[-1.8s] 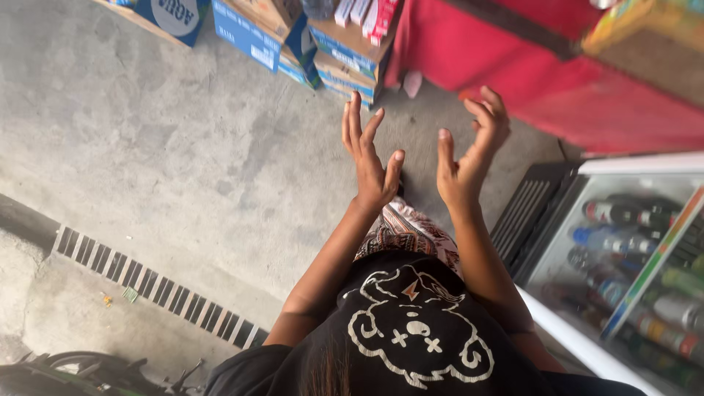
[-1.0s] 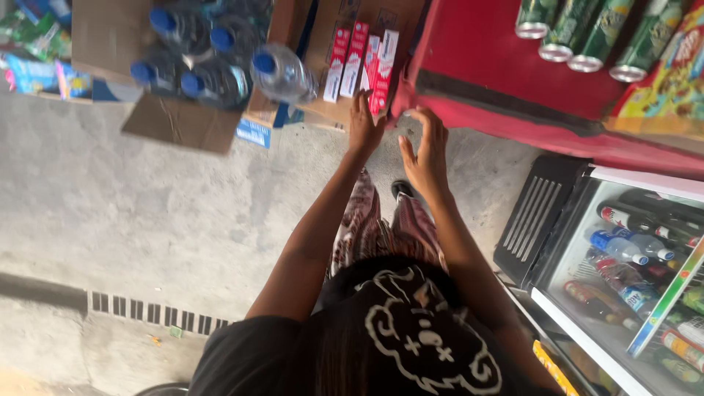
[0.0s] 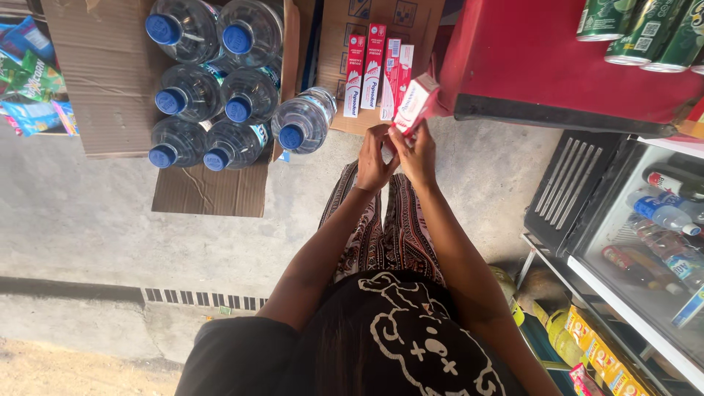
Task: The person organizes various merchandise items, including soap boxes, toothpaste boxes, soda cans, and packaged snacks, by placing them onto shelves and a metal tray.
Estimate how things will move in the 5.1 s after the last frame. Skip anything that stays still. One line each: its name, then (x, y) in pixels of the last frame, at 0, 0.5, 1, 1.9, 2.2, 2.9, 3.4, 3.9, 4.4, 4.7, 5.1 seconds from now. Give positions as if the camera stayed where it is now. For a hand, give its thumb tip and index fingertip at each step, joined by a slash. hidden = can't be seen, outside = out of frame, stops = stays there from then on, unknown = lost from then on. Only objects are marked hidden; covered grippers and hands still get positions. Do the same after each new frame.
red and white Pepsodent toothpaste box: (415, 107) (458, 140) (462, 144) outside outside outside outside outside outside outside outside
red and white Pepsodent toothpaste box: (354, 75) (357, 68) (371, 77) outside outside outside outside outside outside outside outside
left hand: (399, 150)/(387, 127) (361, 118)/(350, 83) (364, 123)/(348, 102) outside outside outside outside outside outside outside outside
right hand: (392, 129)/(403, 120) (434, 150)/(445, 136) (439, 156)/(453, 140) outside outside outside outside outside outside outside outside

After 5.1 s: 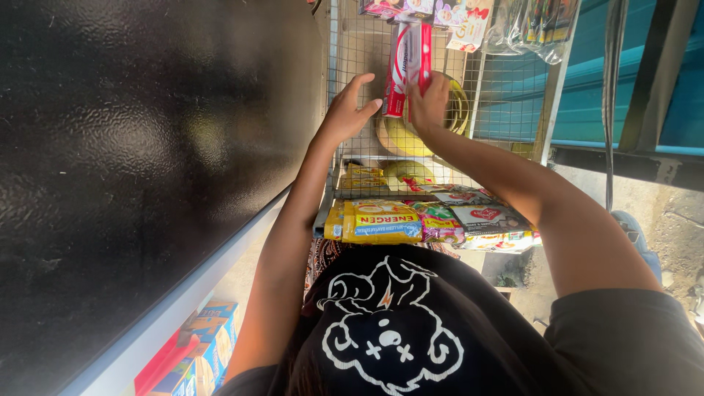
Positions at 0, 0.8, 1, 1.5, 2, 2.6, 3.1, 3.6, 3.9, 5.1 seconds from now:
red and white Pepsodent toothpaste box: (421, 61) (418, 70) (417, 77) (417, 77) (417, 77) (417, 77) (419, 71) (424, 73) (425, 74) (404, 129)
red and white Pepsodent toothpaste box: (398, 68) (401, 69) (402, 71) (402, 70) (402, 70) (401, 71) (402, 69) (404, 68) (407, 70) (388, 131)
white GIV soap box: (470, 26) (470, 26) (470, 26) (479, 9) outside outside stops
left hand: (379, 103)/(370, 75) (406, 134)/(397, 94) (404, 131)/(394, 90) (386, 100)/(377, 57) (396, 93)/(388, 49) (396, 107)/(386, 71) (404, 115)/(395, 79) (406, 114)/(395, 80) (408, 111)/(401, 76) (352, 197)/(336, 137)
right hand: (412, 83)/(425, 76) (414, 86)/(427, 75) (442, 73)/(461, 53) (451, 41)/(474, 19) (434, 20)/outside (432, 42)/(448, 35) (406, 81)/(425, 73) (430, 78)/(431, 70) (425, 79)/(430, 77) (373, 146)/(381, 94)

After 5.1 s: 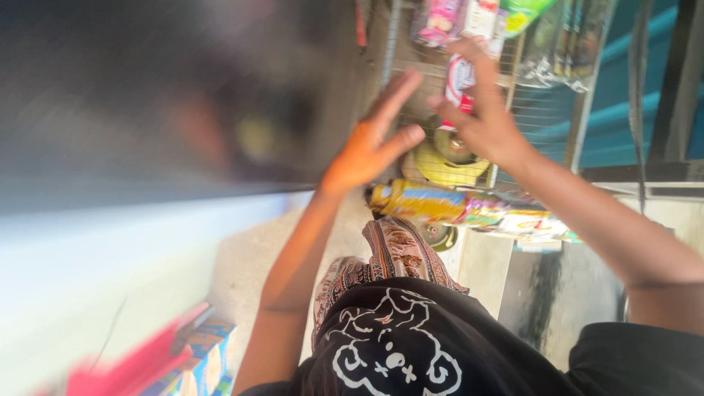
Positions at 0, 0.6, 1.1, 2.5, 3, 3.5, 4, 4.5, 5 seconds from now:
red and white Pepsodent toothpaste box: hidden hidden outside outside outside outside outside outside (192, 364)
red and white Pepsodent toothpaste box: hidden hidden outside outside outside outside outside outside (262, 374)
left hand: (419, 135)/(413, 81) outside outside outside outside outside outside outside outside/(193, 368)
right hand: (437, 102)/(453, 53) outside outside outside outside outside outside outside outside/(255, 386)

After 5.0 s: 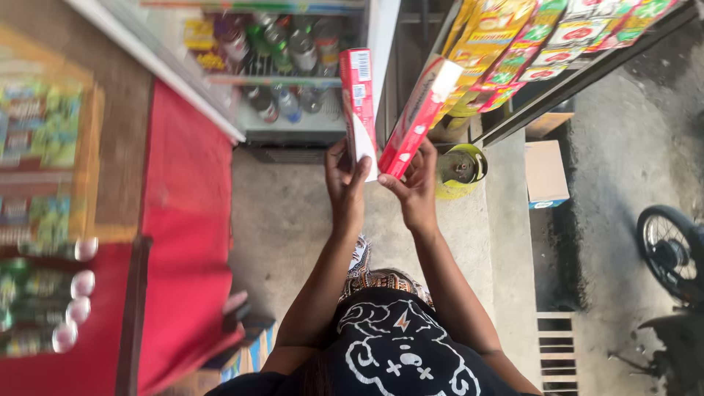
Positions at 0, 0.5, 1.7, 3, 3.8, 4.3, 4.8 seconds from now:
red and white Pepsodent toothpaste box: (360, 112) outside outside outside outside outside outside
red and white Pepsodent toothpaste box: (419, 118) (504, 52) (452, 17) stops
left hand: (365, 160)/(350, 139) (436, 45)/(429, 30) outside (466, 3)/outside outside outside outside
right hand: (378, 176)/(413, 132) (438, 70)/(495, 42) (467, 8)/outside outside (452, 6)/outside (449, 8)/outside unknown

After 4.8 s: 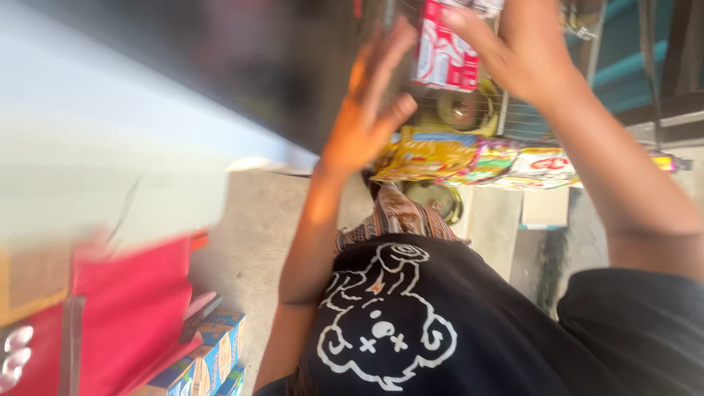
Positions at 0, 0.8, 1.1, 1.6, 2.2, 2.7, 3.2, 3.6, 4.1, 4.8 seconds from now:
red and white Pepsodent toothpaste box: hidden hidden (143, 390) (143, 390) (144, 379) (163, 369) outside (14, 381) (202, 297) (531, 257)
left hand: (413, 96)/(397, 35) outside outside outside outside outside outside outside outside (331, 331)/(356, 242)

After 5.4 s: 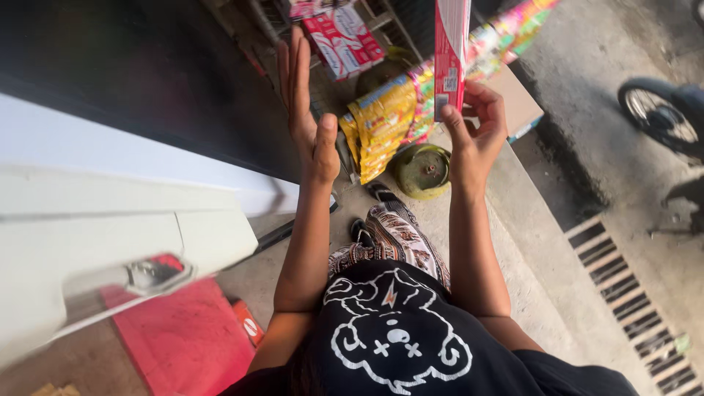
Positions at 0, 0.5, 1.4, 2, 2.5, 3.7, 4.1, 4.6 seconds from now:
red and white Pepsodent toothpaste box: (451, 49) outside (382, 11) (378, 19) (374, 19) (376, 25) (376, 25) hidden
left hand: (328, 120)/(301, 48) (331, 1)/outside (337, 6)/outside (321, 18)/outside (334, 17)/outside (325, 28)/(292, 15) (320, 28)/outside (402, 267)/(347, 274)
right hand: (444, 103)/(470, 84) outside (406, 30)/(399, 24) (393, 61)/(379, 21) (388, 58)/(375, 24) (359, 3)/outside outside (373, 212)/(368, 158)

